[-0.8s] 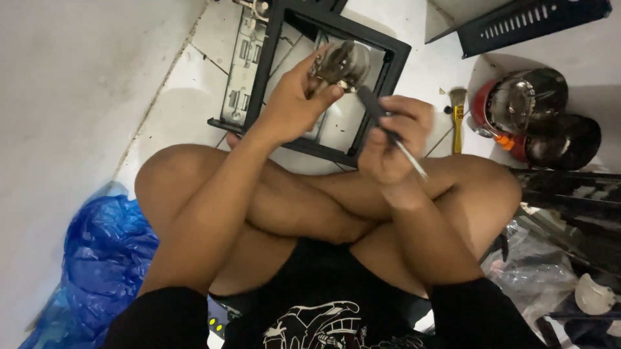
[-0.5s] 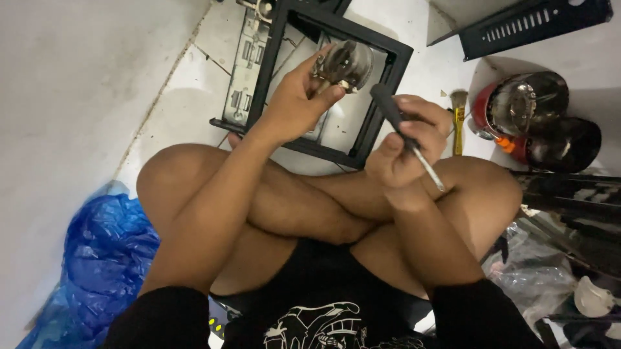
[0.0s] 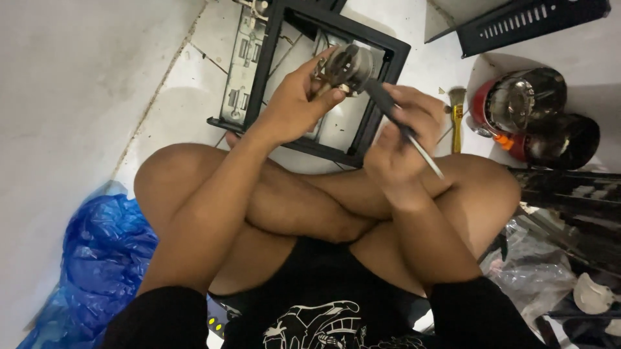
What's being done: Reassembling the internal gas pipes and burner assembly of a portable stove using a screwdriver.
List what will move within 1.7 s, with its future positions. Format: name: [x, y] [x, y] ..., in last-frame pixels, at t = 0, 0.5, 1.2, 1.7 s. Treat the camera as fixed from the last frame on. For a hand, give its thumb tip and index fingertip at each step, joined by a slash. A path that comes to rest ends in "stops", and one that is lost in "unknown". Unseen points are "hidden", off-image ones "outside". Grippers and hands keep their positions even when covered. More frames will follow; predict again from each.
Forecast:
black-handled screwdriver: [401, 124] [387, 121] [386, 122] [397, 128]
right hand: [388, 120]/[397, 110] [371, 113]/[383, 106] [391, 129]/[403, 119] [381, 122]/[394, 114]

